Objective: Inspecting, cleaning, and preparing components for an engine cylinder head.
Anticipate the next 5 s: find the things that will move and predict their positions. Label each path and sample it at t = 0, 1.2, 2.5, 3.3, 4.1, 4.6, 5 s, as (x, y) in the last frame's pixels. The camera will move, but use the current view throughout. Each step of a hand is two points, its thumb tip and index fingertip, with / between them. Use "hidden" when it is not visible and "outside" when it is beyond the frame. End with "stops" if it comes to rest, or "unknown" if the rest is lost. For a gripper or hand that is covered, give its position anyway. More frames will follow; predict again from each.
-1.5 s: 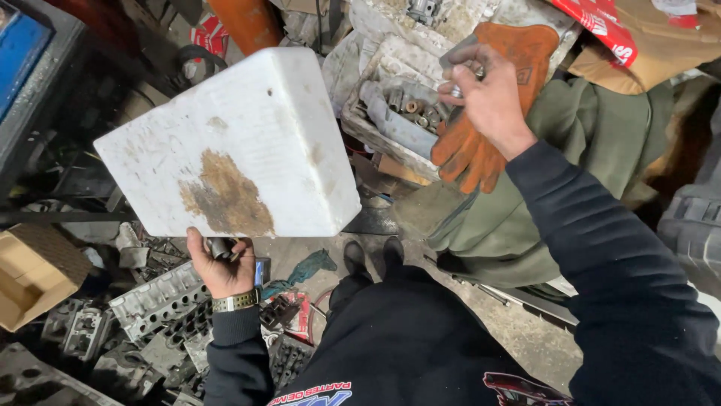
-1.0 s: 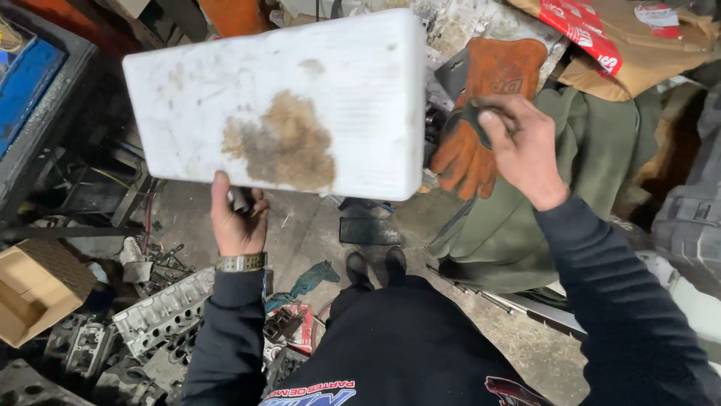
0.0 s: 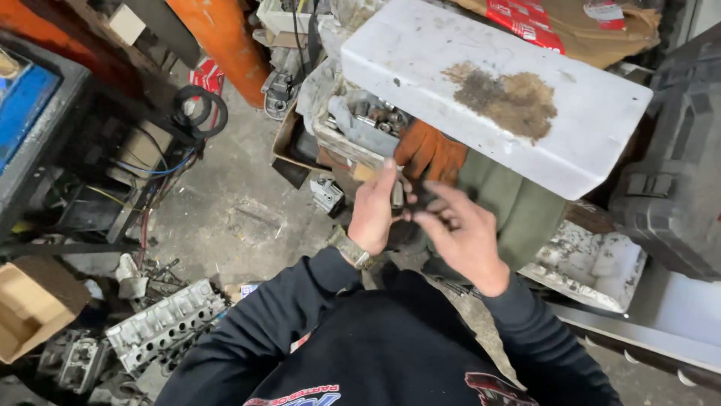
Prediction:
round metal ring: (398, 195) (290, 333) outside outside hidden hidden hidden
small dark metal part: hidden (386, 326) outside hidden hidden hidden hidden
left hand: (383, 158)/(398, 179) (220, 320)/(285, 286) outside outside outside outside outside
right hand: (423, 212)/(429, 187) (365, 317)/(365, 316) outside outside outside outside outside

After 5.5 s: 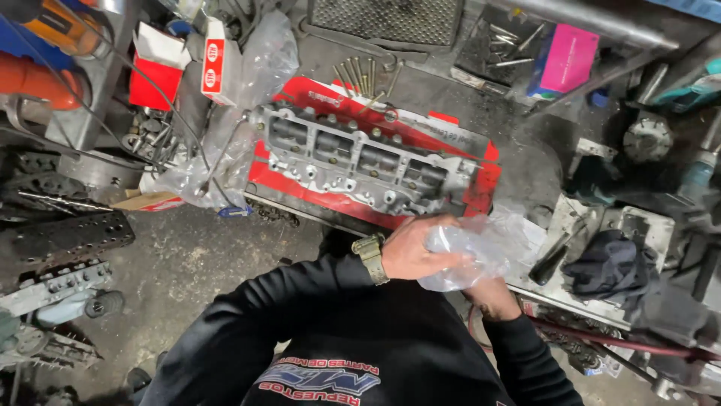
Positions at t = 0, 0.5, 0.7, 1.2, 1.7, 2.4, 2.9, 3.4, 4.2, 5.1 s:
small clear plastic bag: (479, 250) (306, 204) (300, 205) (251, 196) (219, 137) (179, 171) (217, 269) (334, 276) (228, 223) (191, 251)
red and white parts box: (221, 62) (221, 62) (221, 62) (221, 62) outside (328, 143) (341, 177) (363, 215) (194, 188) (166, 179)
red and white parts box: (158, 70) (158, 70) (158, 70) (158, 70) (158, 70) (139, 119) (146, 222) (304, 260) (192, 213) (151, 198)
left hand: (466, 263)/(462, 242) (282, 210)/(281, 199) (270, 209)/(273, 195) (210, 189)/(212, 172) (195, 119)/(170, 98) (162, 153)/(134, 147) (166, 260)/(143, 237) (303, 281)/(303, 258) (172, 211)/(181, 192) (147, 217)/(145, 205)
right hand: (443, 265)/(438, 283) (361, 118)/(364, 108) (315, 60)/(305, 23) (268, 46)/(290, 42) (280, 25)/(291, 26) (330, 167)/(340, 147) (340, 204)/(358, 169) (346, 274)/(381, 209) (254, 250)/(237, 169) outside

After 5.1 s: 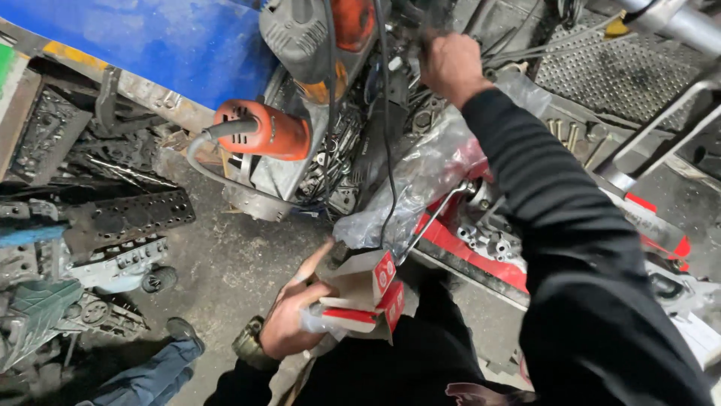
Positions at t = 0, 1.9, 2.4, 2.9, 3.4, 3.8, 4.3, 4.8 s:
small clear plastic bag: (321, 320) (308, 319) (343, 279) (301, 304) (307, 299) (359, 315) (277, 336) (290, 324)
red and white parts box: (363, 276) (347, 297) (374, 273) (330, 283) (353, 271) (343, 285) (332, 302) (341, 291)
red and white parts box: (366, 312) (352, 333) (378, 305) (342, 315) (361, 306) (392, 353) (335, 334) (348, 324)
long clear plastic bag: (439, 164) (476, 105) (518, 99) (475, 126) stops
small grimy plastic bag: hidden (409, 207) (409, 207) (383, 190) (452, 170) (421, 342) (289, 293) (307, 285)
left hand: (334, 313)/(337, 301) (318, 331)/(326, 306) (348, 295)/(354, 271) (319, 305)/(310, 288) (331, 303)/(324, 283) (368, 333)/(366, 285) (295, 339)/(281, 343) (311, 330)/(331, 307)
right hand: (430, 57)/(435, 52) (593, 92)/(648, 80) (622, 135)/(584, 134) (379, 182)/(374, 163) (466, 148)/(475, 130) (399, 318)/(392, 279) (416, 152)/(412, 146) (407, 149)/(414, 150)

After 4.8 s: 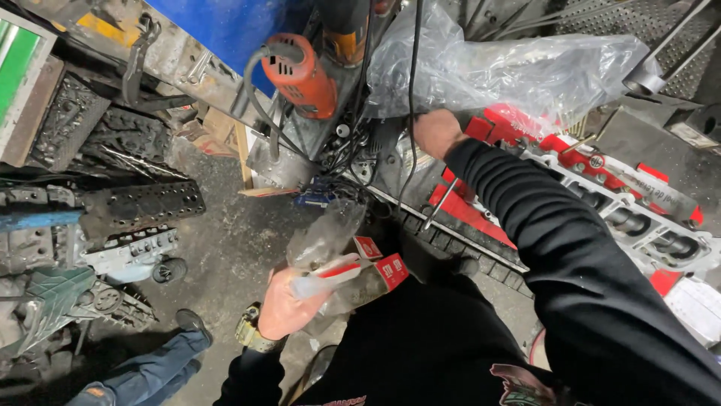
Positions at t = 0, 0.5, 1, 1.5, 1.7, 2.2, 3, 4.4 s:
small clear plastic bag: (310, 284) (314, 289) (322, 292) (426, 309) (470, 332) (478, 343) (540, 396) (552, 355)
red and white parts box: (358, 253) (362, 260) (389, 268) (487, 305) (531, 326) (538, 320) (587, 350) (604, 334)
red and white parts box: (366, 282) (368, 292) (381, 307) (470, 339) (514, 359) (526, 358) (584, 391) (585, 370)
small grimy plastic bag: (327, 235) (337, 241) (373, 257) (517, 300) (575, 329) (567, 323) (628, 359) (653, 336)
chrome deep socket: hidden hidden (525, 173) outside outside outside hidden hidden
left hand: (329, 291)/(349, 268) (330, 293)/(355, 272) (335, 303)/(365, 283) (435, 327)/(446, 306) (480, 348)/(491, 327) (490, 358)/(500, 332) (546, 388)/(569, 364) (566, 357)/(552, 362)
right hand: (419, 132)/(426, 133) (420, 142)/(428, 144) (546, 197)/(555, 175) outside outside outside unknown

